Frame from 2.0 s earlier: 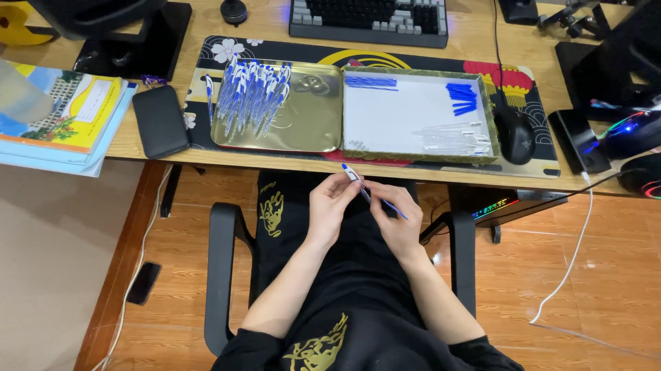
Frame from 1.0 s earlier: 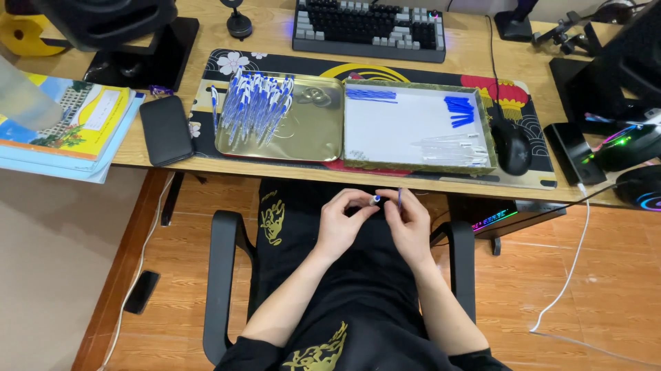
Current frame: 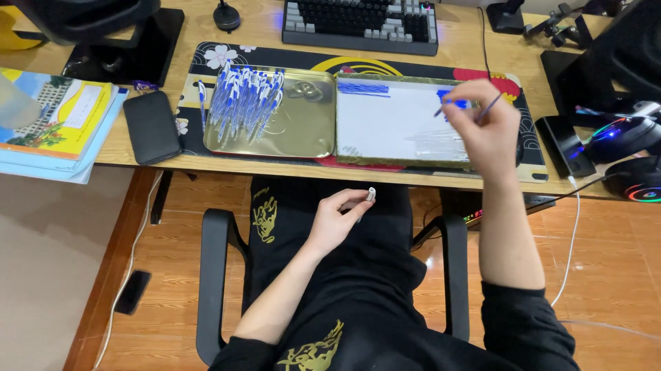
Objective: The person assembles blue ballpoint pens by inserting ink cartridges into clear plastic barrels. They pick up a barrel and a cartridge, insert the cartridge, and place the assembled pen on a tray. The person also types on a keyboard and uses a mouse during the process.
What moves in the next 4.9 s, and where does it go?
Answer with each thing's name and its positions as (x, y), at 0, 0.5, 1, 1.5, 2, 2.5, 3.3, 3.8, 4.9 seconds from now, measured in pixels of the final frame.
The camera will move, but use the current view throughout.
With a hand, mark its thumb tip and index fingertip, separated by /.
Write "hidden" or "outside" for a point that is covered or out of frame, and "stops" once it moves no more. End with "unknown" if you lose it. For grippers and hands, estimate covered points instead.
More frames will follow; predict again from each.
blue ink cartridge: (485, 109) (440, 89) (440, 106) (440, 105) (458, 115) (455, 123) (448, 142) (464, 133) (400, 135)
clear pen barrel with white clip: (367, 201) (359, 197) (363, 200) (364, 200) (361, 201) (369, 196) (416, 130) (445, 146) hidden
blue pen plunger: (441, 109) (447, 99) (448, 116) (448, 112) (452, 112) (459, 114) hidden hidden hidden
left hand: (370, 204)/(372, 193) (361, 194)/(362, 186) (366, 198)/(368, 190) (366, 198)/(368, 191) (362, 197)/(356, 175) (338, 182)/(342, 177) (365, 200)/(369, 195) (362, 196)/(367, 192) (361, 196)/(364, 192)
right hand: (441, 106)/(444, 103) (445, 98)/(447, 96) (453, 119)/(455, 118) (449, 113)/(449, 108) (447, 125)/(446, 121) (365, 207)/(363, 190) (400, 143)/(407, 135) (457, 154)/(462, 157) (369, 145)/(367, 136)

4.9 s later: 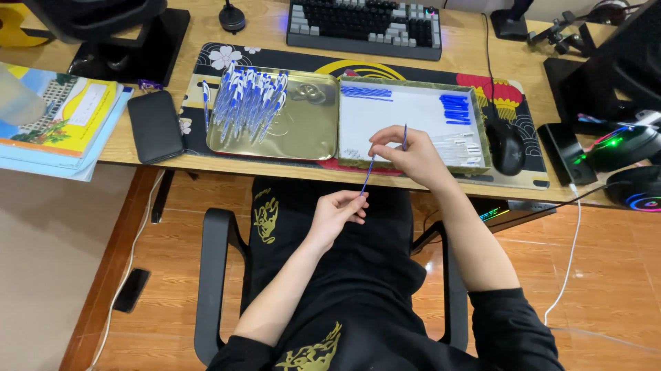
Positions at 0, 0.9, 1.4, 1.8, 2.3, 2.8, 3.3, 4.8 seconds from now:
blue ink cartridge: (405, 138) (375, 142) (383, 91) (363, 103) (360, 101) (379, 100) (408, 99) (393, 209)
blue ink cartridge: (368, 173) (349, 164) (371, 84) (355, 91) (355, 92) (351, 89) hidden hidden
left hand: (364, 198)/(367, 194) (350, 187)/(355, 183) (345, 182)/(348, 169) (336, 177)/(335, 163) (331, 172)/(335, 162) (326, 167)/(331, 159) (284, 109)/(276, 105) (358, 193)/(359, 183)
right hand: (374, 148)/(372, 139) (356, 146)/(349, 145) (377, 92)/(378, 94) (366, 94)/(368, 94) (373, 97)/(371, 102) (357, 90)/(355, 85) (401, 99)/(389, 102) (380, 201)/(368, 193)

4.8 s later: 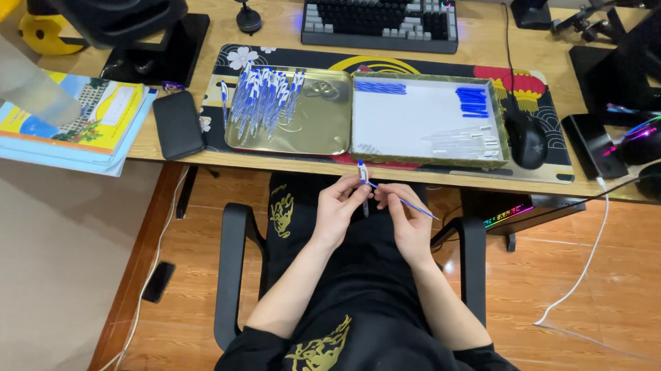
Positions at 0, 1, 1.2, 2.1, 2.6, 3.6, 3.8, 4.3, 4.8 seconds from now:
blue ink cartridge: (403, 201) (409, 199) (413, 194) (434, 194) (457, 94) (494, 86) (466, 118) (440, 146) (414, 175)
clear pen barrel with white clip: (365, 190) (370, 196) (368, 193) (383, 194) (380, 198) (387, 215) (391, 230) (394, 209) (391, 163)
blue pen plunger: (360, 163) (367, 178) (366, 170) (396, 185) (454, 102) (476, 112) hidden hidden hidden
left hand: (368, 186)/(370, 176) (374, 194)/(372, 185) (372, 191)/(370, 182) (385, 201)/(383, 190) (381, 199)/(384, 195) (389, 207)/(395, 185) (387, 206)/(391, 196) (364, 190)/(365, 196) (380, 198)/(383, 193)
right hand: (390, 192)/(378, 185) (393, 191)/(381, 192) (411, 186)/(388, 186) (393, 184)/(396, 178) (456, 98)/(456, 94) (479, 88)/(476, 87) (447, 113)/(440, 112) (387, 206)/(374, 194) (383, 174)/(381, 168)

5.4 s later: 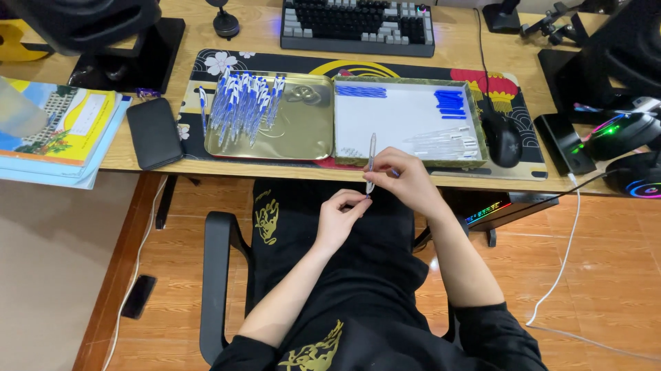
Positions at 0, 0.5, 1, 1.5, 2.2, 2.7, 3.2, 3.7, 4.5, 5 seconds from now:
blue ink cartridge: (396, 172) (439, 145) (514, 106) (461, 127) (459, 128) (504, 99) (458, 116) (452, 119) (399, 140) (361, 114)
clear pen barrel with white clip: (372, 163) (410, 130) (465, 91) (446, 136) (442, 136) (470, 99) (446, 124) (439, 136) hidden hidden
blue ink cartridge: hidden (372, 180) (368, 176) stops
right hand: (365, 176)/(367, 171) (391, 146)/(394, 140) (468, 108)/(468, 105) (449, 134)/(448, 132) (451, 132)/(450, 130) (472, 88)/(464, 90) (447, 127)/(449, 124) (445, 131)/(440, 134) (376, 149)/(370, 143) (348, 132)/(345, 126)

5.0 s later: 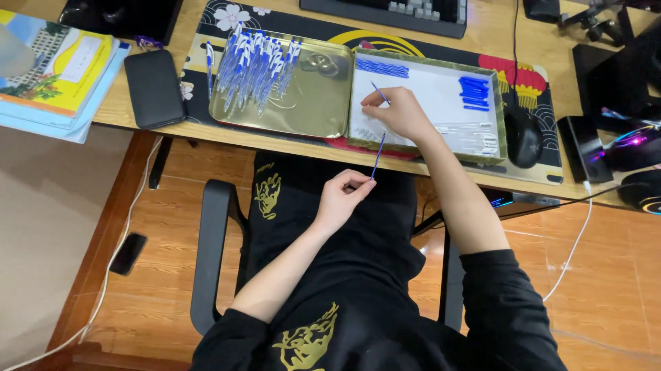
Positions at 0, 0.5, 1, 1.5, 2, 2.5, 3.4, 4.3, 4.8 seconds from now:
blue ink cartridge: (381, 94) (390, 114) (412, 65) (414, 66) (416, 67) (450, 102) (569, 133) (552, 122) (556, 121)
blue ink cartridge: (378, 157) (361, 148) (399, 57) (375, 65) hidden hidden hidden hidden hidden
left hand: (372, 183)/(370, 180) (364, 175)/(364, 171) (365, 177)/(370, 172) (364, 177)/(370, 173) (323, 96)/(325, 86) (296, 81)/(290, 72) (328, 163)/(337, 164) (289, 151)/(293, 147) (261, 145)/(263, 143)
right hand: (364, 112)/(362, 104) (363, 121)/(355, 124) (407, 67)/(409, 65) (379, 71)/(385, 62) (413, 66)/(406, 70) (443, 107)/(436, 99) (565, 125)/(558, 119) (519, 124)/(540, 110) (520, 120)/(545, 107)

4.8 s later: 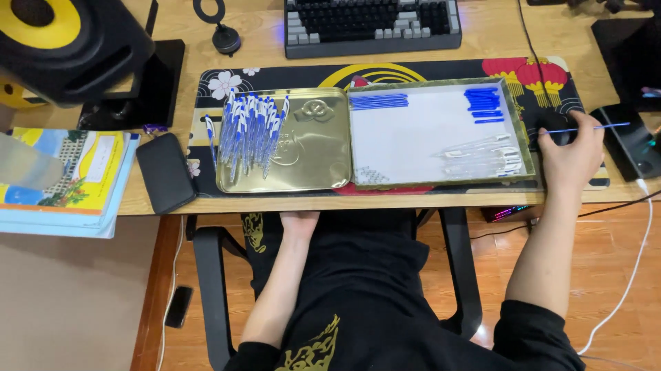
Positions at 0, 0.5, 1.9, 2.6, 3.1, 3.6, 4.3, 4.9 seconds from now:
blue ink cartridge: (586, 128) (581, 128) (570, 141) (569, 140) (572, 141) (569, 139) (477, 179) (370, 225)
blue and white ballpoint pen: hidden hidden (367, 230) (367, 233) (367, 236) (367, 235) (381, 262) (341, 220)
left hand: (274, 197)/(276, 194) (292, 202)/(292, 201) (362, 230)/(366, 239) (365, 233)/(369, 239) (365, 234)/(368, 240) (365, 235)/(369, 240) (378, 266)/(383, 260) (340, 212)/(344, 198)
right hand: (543, 131)/(569, 113) (544, 129)/(567, 113) (536, 142)/(555, 128) (533, 142)/(550, 128) (533, 143)/(551, 132) (534, 142)/(550, 129) (634, 168)/(632, 144) (361, 222)/(347, 224)

